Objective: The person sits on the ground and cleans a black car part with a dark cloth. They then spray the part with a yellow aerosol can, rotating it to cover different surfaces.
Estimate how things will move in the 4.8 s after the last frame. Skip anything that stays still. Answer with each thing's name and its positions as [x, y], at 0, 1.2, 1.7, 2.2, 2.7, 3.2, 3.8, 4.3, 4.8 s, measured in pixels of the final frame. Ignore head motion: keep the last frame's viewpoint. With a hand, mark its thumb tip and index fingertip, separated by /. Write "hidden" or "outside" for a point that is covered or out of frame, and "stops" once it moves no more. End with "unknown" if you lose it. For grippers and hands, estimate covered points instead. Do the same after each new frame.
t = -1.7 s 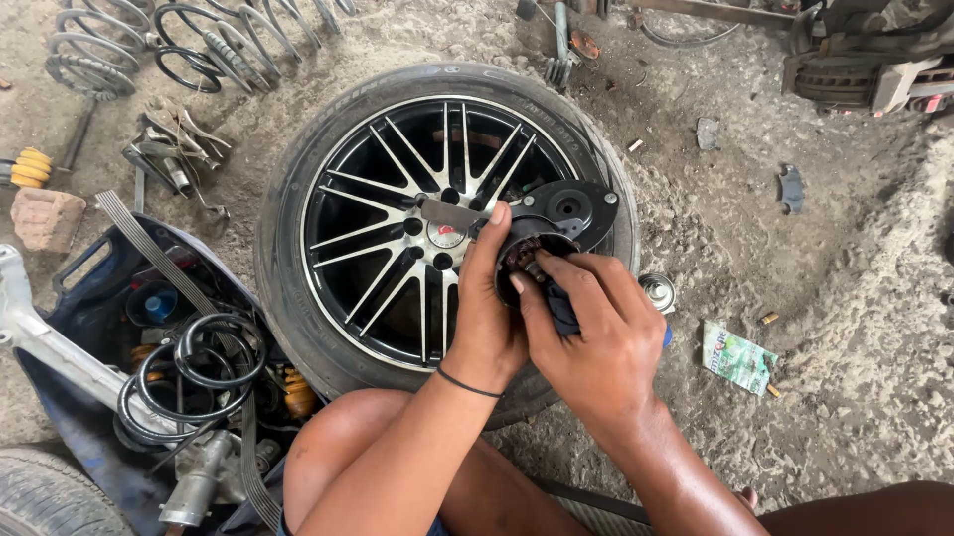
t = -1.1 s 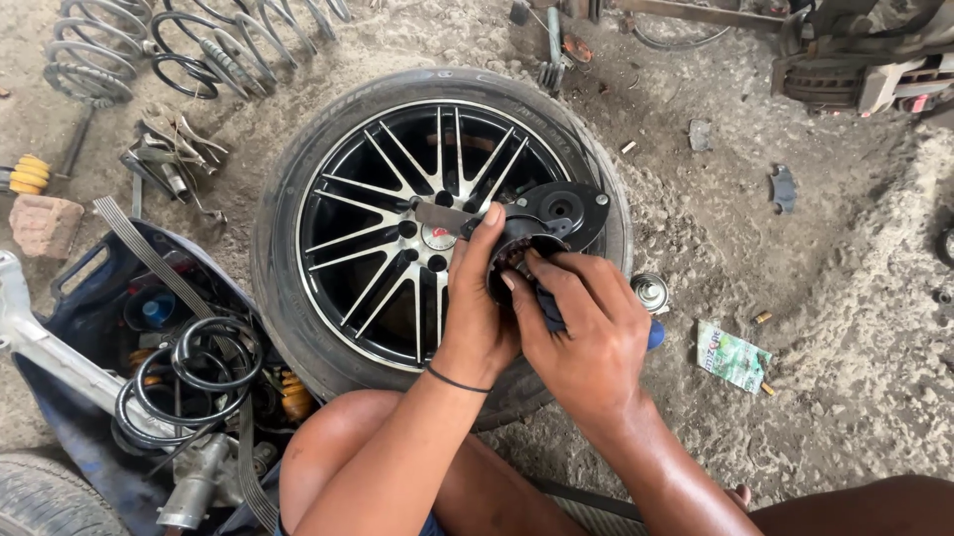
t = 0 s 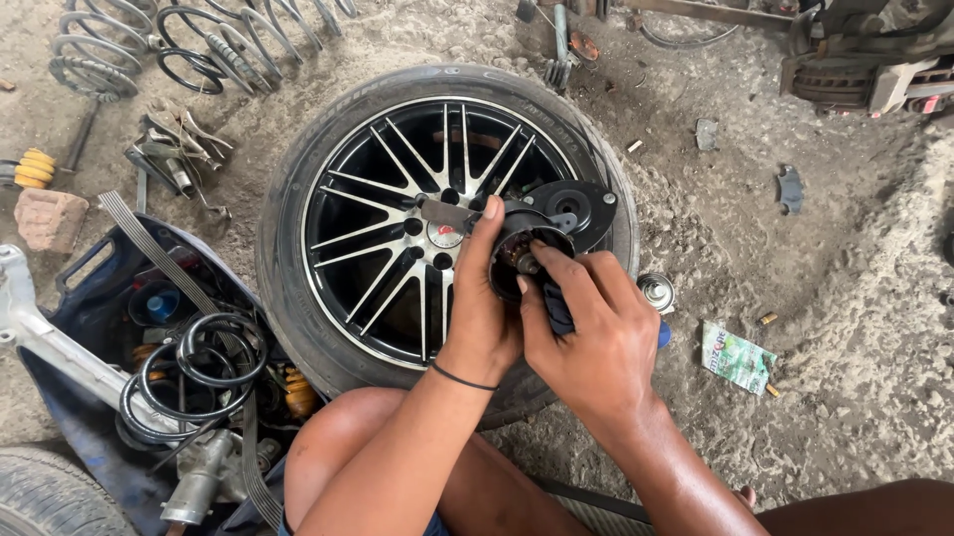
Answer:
dark navy cloth: [558, 307] [562, 303] [562, 305] [563, 309] [590, 283] [584, 292] [589, 299] [627, 248] [585, 248]
left hand: [508, 188]/[522, 213] [502, 197]/[502, 221] [506, 196]/[503, 219] [504, 198]/[510, 222] [492, 201]/[535, 208] [505, 205]/[531, 211] [495, 209]/[502, 191] [504, 216]/[501, 194] [513, 220]/[502, 197]
right hand: [528, 277]/[538, 254] [521, 275]/[550, 263] [525, 276]/[551, 267] [526, 286]/[541, 254] [532, 283]/[602, 207] [535, 275]/[575, 221] [561, 269]/[594, 221] [658, 229]/[666, 191] [588, 255]/[572, 221]

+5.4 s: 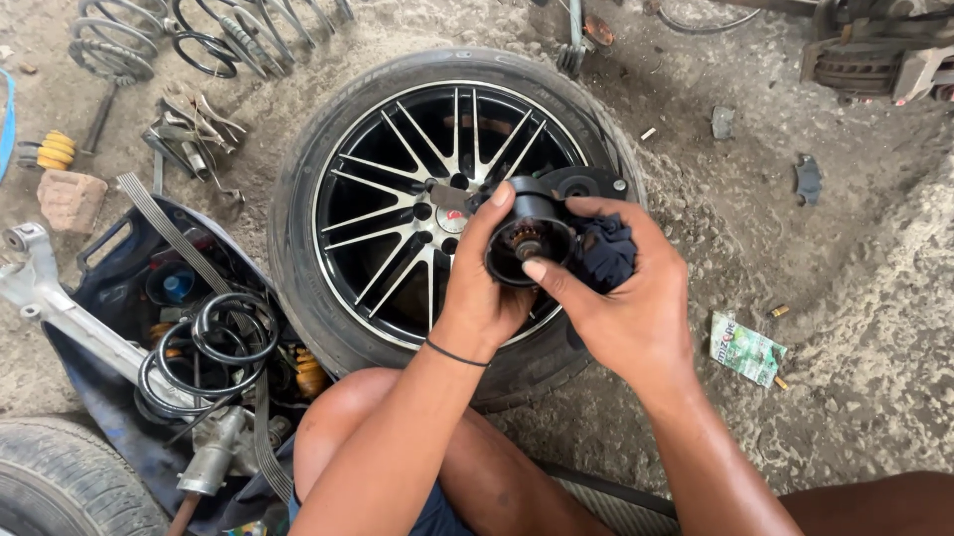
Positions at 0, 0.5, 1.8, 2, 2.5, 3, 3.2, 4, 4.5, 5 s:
black cylindrical car part: [531, 235] [532, 236] [526, 234] [530, 233] [544, 235] [533, 257] [521, 257] [541, 266] [555, 248] [523, 226]
dark navy cloth: [602, 253] [600, 255] [549, 225] [534, 234] [578, 242] [560, 212] [555, 212] [534, 342] [556, 314] [588, 269]
left hand: [506, 187]/[543, 198] [510, 188]/[538, 197] [471, 186]/[519, 179] [478, 183]/[505, 184] [495, 180]/[507, 191] [487, 172]/[527, 196] [483, 174]/[519, 189] [512, 166]/[538, 213] [550, 189]/[565, 187] [478, 153]/[558, 167]
right hand: [536, 265]/[572, 207] [541, 261]/[574, 213] [581, 251]/[558, 209] [550, 256]/[525, 222] [605, 232]/[583, 226] [590, 245]/[572, 197] [562, 257]/[559, 186] [582, 242]/[571, 222] [603, 215]/[586, 211] [661, 209]/[595, 175]

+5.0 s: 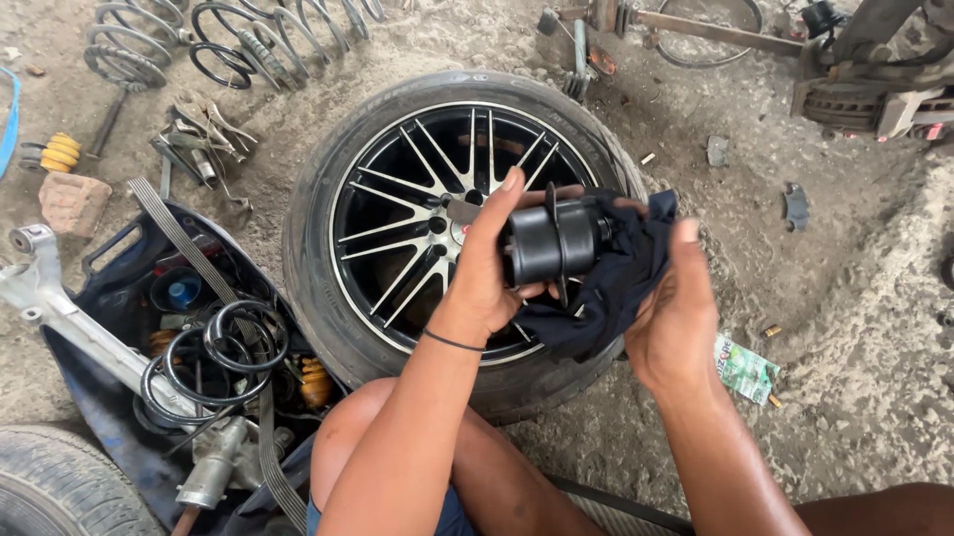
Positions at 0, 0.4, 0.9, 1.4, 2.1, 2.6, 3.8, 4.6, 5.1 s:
black cylindrical car part: [552, 241] [545, 254] [524, 250] [524, 252] [510, 235] [501, 230] [660, 275] [546, 232] [528, 227]
dark navy cloth: [614, 283] [634, 255] [612, 259] [588, 293] [570, 270] [604, 260] [628, 343] [603, 273] [584, 244]
left hand: [515, 172]/[584, 187] [498, 178]/[591, 198] [467, 175]/[577, 189] [461, 191]/[568, 192] [453, 186]/[539, 180] [433, 173]/[526, 171] [639, 332]/[641, 206] [530, 194]/[560, 186] [490, 197]/[556, 185]
right hand: [687, 228]/[621, 195] [671, 246]/[649, 228] [621, 256]/[649, 219] [601, 268]/[595, 238] [563, 287]/[569, 257] [629, 252]/[629, 231] [697, 250]/[688, 256] [590, 265]/[613, 238] [576, 277]/[574, 252]

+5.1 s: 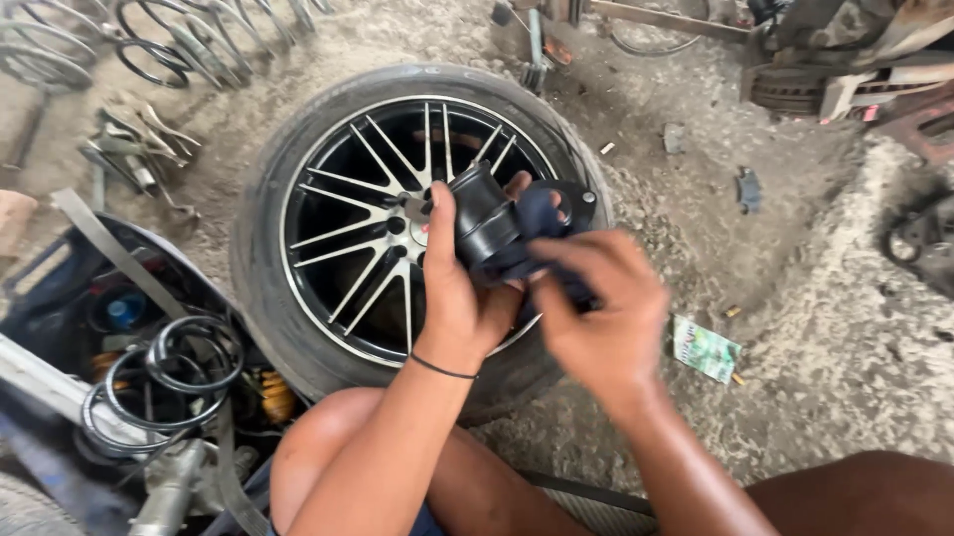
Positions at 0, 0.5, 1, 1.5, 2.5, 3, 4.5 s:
black cylindrical car part: [487, 223] [480, 209] [485, 203] [482, 212] [516, 216] [519, 226] [492, 247]
dark navy cloth: [544, 238] [513, 252] [518, 254] [534, 304] [571, 208] [570, 246] [627, 242]
left hand: [445, 193]/[514, 178] [439, 194]/[498, 182] [452, 198]/[501, 194] [414, 197]/[528, 158] [528, 224]/[501, 189] [511, 240]/[498, 195] [444, 240]/[511, 187]
right hand: [538, 272]/[534, 247] [498, 292]/[494, 282] [520, 287]/[514, 277] [530, 271]/[544, 263] [567, 277]/[584, 189] [571, 283]/[554, 202] [676, 247]/[705, 212]

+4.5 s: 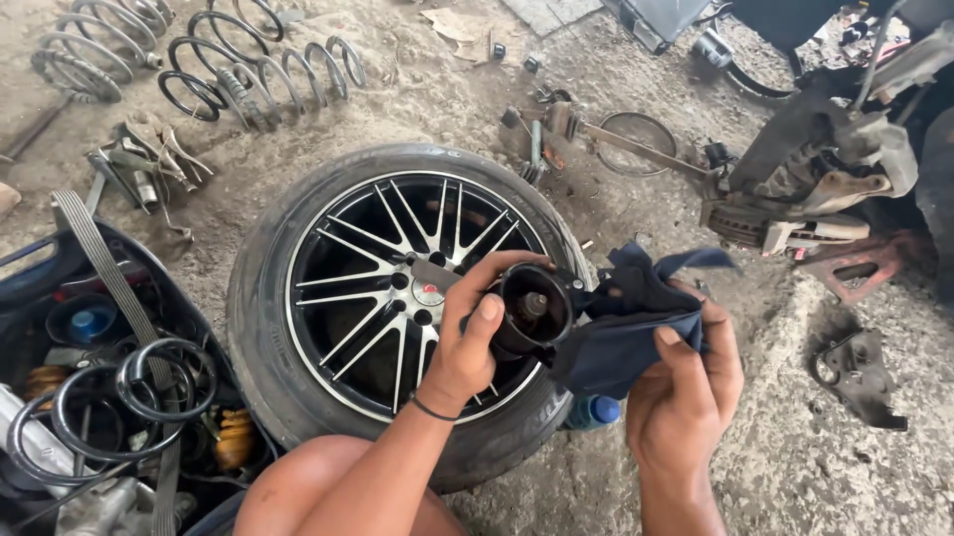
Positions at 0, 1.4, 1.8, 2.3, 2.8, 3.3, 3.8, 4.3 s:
black cylindrical car part: [528, 310] [529, 313] [457, 271] [427, 254] [445, 258] [496, 272] [501, 277] [536, 297]
dark navy cloth: [626, 325] [623, 329] [615, 325] [562, 378] [533, 383] [543, 361] [546, 372] [546, 372]
left hand: [498, 297]/[544, 263] [536, 333]/[543, 274] [413, 244]/[437, 268] [438, 224]/[418, 236] [474, 226]/[432, 235] [472, 240]/[493, 270] [482, 241]/[495, 269] [529, 260]/[521, 279]
right hand: [666, 334]/[690, 309] [658, 367]/[653, 305] [649, 325]/[682, 279] [558, 353]/[574, 326] [528, 393]/[531, 360] [562, 355]/[553, 348] [575, 373]/[570, 354] [616, 379]/[625, 369]

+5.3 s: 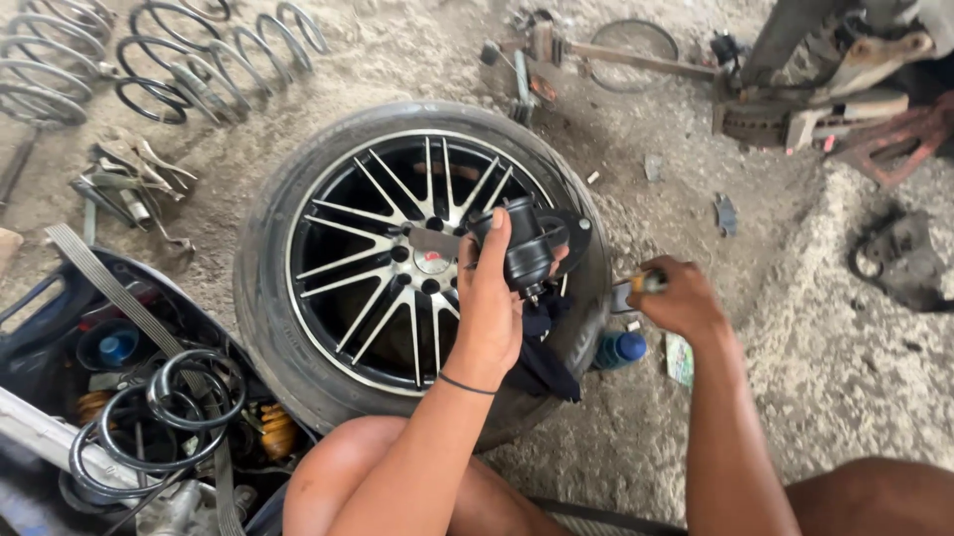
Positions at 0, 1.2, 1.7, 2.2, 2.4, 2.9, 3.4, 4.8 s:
black cylindrical car part: [520, 244] [491, 230] [493, 231] [493, 230] [493, 229] [492, 230] [483, 244] [514, 260]
yellow aerosol can: [634, 290] [594, 337] [587, 333] [579, 337] [588, 328] [579, 336] [589, 341] [655, 399]
left hand: [505, 208]/[510, 226] [467, 201]/[485, 215] [466, 200]/[485, 216] [463, 201]/[481, 216] [462, 201]/[480, 217] [463, 201]/[479, 217] [447, 205]/[470, 202] [489, 218]/[491, 192]
right hand: [625, 298]/[640, 272] [620, 292]/[608, 220] [617, 283]/[609, 219] [545, 316]/[578, 239] [577, 295]/[607, 222] [552, 309]/[583, 232] [561, 314]/[589, 237] [594, 299]/[619, 221]

